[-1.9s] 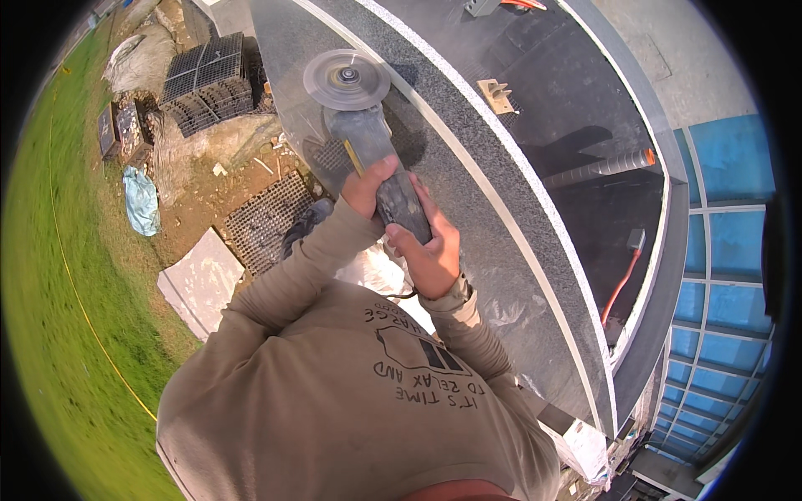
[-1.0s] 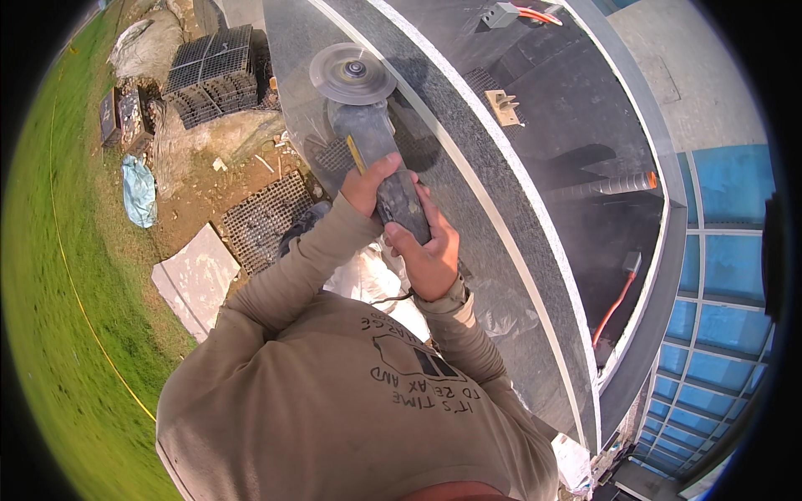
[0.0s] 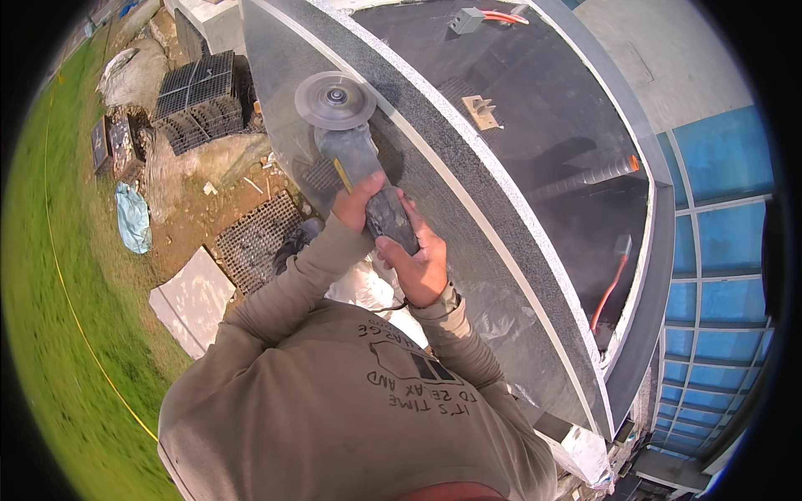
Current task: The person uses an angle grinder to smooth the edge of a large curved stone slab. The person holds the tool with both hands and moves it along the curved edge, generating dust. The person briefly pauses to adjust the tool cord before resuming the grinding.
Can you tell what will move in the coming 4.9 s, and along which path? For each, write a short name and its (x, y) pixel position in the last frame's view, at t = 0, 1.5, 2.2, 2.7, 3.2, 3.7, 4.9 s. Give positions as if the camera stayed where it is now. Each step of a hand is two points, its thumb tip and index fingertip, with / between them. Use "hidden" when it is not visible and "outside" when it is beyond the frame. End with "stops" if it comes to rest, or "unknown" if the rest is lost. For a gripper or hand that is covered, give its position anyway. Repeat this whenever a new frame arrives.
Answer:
gray angle grinder: (357, 159) (347, 134) (367, 173) (365, 169) (355, 153) (354, 147) (370, 168)
left hand: (373, 174)/(392, 191) (361, 148)/(379, 168) (386, 191)/(402, 204) (383, 188)/(398, 198) (374, 180)/(382, 179) (366, 160)/(387, 179) (389, 188)/(405, 196)
right hand: (383, 242)/(397, 196) (369, 209)/(384, 172) (394, 257)/(407, 211) (390, 253)/(403, 211) (380, 232)/(394, 195) (376, 225)/(392, 183) (397, 251)/(409, 212)

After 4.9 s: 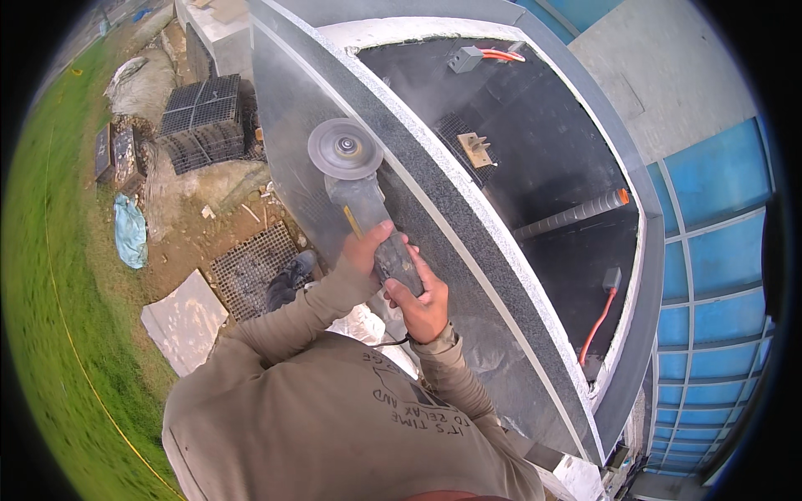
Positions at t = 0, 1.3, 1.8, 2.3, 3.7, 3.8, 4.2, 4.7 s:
gray angle grinder: (366, 204) (378, 225) (370, 213) (364, 198) (380, 223) (378, 220) (371, 206) (371, 202)
left hand: (383, 223)/(398, 232) (397, 246)/(404, 252) (389, 233)/(398, 239) (379, 217)/(392, 228) (400, 246)/(404, 249) (398, 241)/(403, 246) (391, 225)/(400, 233) (388, 219)/(398, 229)
right hand: (389, 284)/(402, 247) (401, 306)/(413, 268) (395, 295)/(406, 258) (389, 276)/(401, 239) (406, 304)/(417, 265) (404, 300)/(416, 262) (397, 286)/(410, 250) (394, 281)/(406, 245)

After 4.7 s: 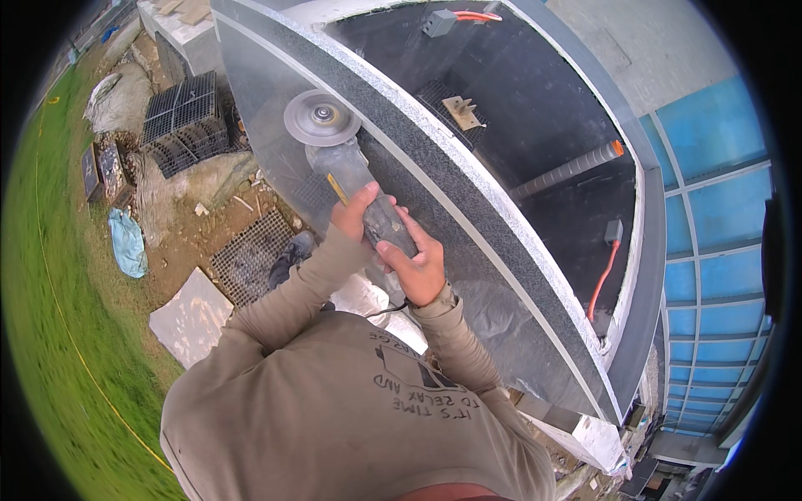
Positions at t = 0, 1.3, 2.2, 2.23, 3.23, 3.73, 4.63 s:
gray angle grinder: (351, 169) (361, 189) (351, 182) (352, 186) (366, 202) (356, 190) (358, 192)
left hand: (370, 184)/(382, 194) (383, 208)/(390, 213) (364, 191)/(382, 207) (367, 195)/(383, 209) (385, 220)/(399, 230) (375, 207)/(386, 215) (376, 208)/(394, 222)
right hand: (383, 245)/(391, 208) (396, 268)/(405, 229) (380, 258)/(389, 221) (382, 262)/(392, 224) (397, 285)/(407, 244) (386, 272)/(398, 232) (388, 276)/(399, 236)

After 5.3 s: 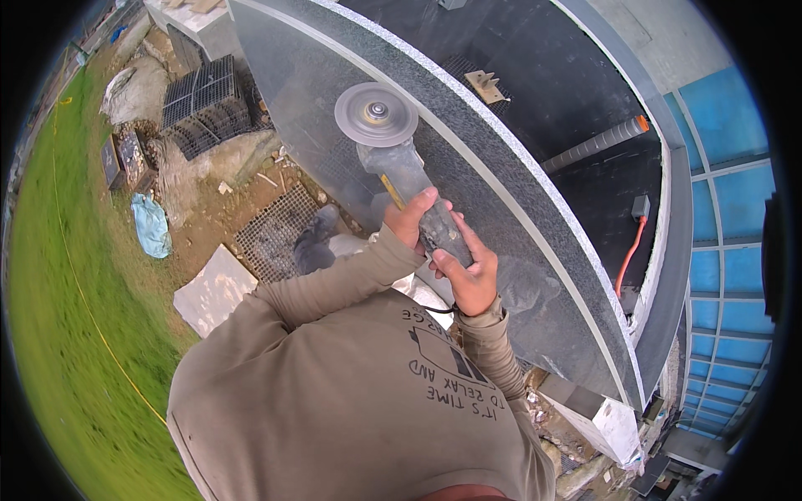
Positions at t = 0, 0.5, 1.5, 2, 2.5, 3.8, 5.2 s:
gray angle grinder: (403, 172) (396, 160) (390, 153) (405, 173) (401, 165) (395, 164) (386, 140)
left hand: (425, 192)/(434, 196) (418, 177)/(428, 185) (410, 169)/(422, 178) (428, 193)/(436, 200) (421, 183)/(431, 191) (415, 180)/(428, 192) (402, 151)/(419, 171)
right hand: (437, 257)/(448, 216) (430, 243)/(442, 202) (423, 234)/(435, 196) (441, 257)/(451, 217) (435, 248)/(446, 208) (424, 251)/(438, 210) (415, 219)/(427, 183)

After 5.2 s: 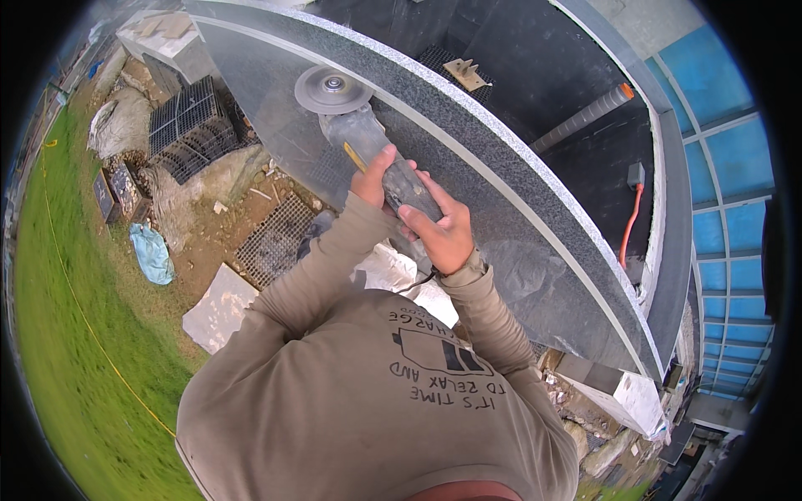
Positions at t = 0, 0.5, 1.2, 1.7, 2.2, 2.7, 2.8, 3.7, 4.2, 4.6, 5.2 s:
gray angle grinder: (366, 138) (384, 165) (390, 172) (373, 153) (368, 143) (395, 179) (399, 183) (381, 165) (369, 143) (388, 171) (402, 185)
left hand: (383, 147)/(404, 164) (405, 177)/(423, 189) (411, 186)/(428, 198) (392, 165)/(411, 179) (388, 154)/(408, 169) (420, 195)/(432, 203) (421, 199)/(433, 204) (399, 177)/(418, 189) (385, 155)/(406, 173) (410, 187)/(421, 195) (424, 203)/(434, 209)
right hand: (403, 212)/(412, 175) (426, 247)/(433, 207) (428, 257)/(435, 214) (412, 232)/(421, 192) (409, 220)/(417, 182) (433, 264)/(440, 224) (435, 268)/(444, 225) (415, 246)/(426, 204) (402, 225)/(413, 184) (424, 256)/(434, 213) (437, 271)/(449, 228)

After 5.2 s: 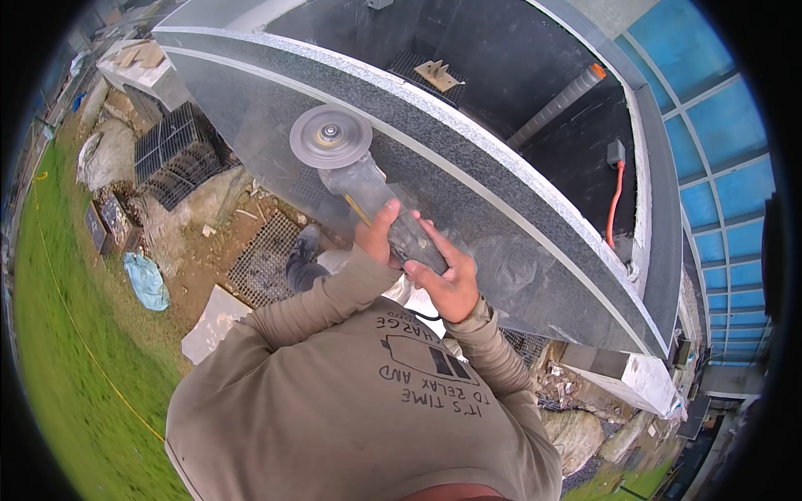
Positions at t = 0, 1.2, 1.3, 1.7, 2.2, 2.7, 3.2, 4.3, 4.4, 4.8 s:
gray angle grinder: (367, 187) (348, 166) (355, 173) (375, 191) (366, 182) (349, 165) (356, 172) (370, 187) (365, 183) (352, 167)
left hand: (390, 202)/(403, 207) (368, 177)/(388, 187) (377, 185)/(393, 193) (399, 207)/(408, 210) (391, 197)/(399, 202) (372, 178)/(386, 184) (381, 184)/(395, 192) (394, 204)/(405, 206) (389, 199)/(400, 203) (373, 182)/(389, 189)
right hand: (410, 267)/(418, 223) (392, 239)/(398, 199) (401, 249)/(407, 208) (415, 272)/(422, 231) (409, 264)/(415, 223) (392, 242)/(399, 203) (402, 246)/(409, 207) (412, 269)/(421, 228) (407, 265)/(415, 224) (392, 249)/(401, 207)

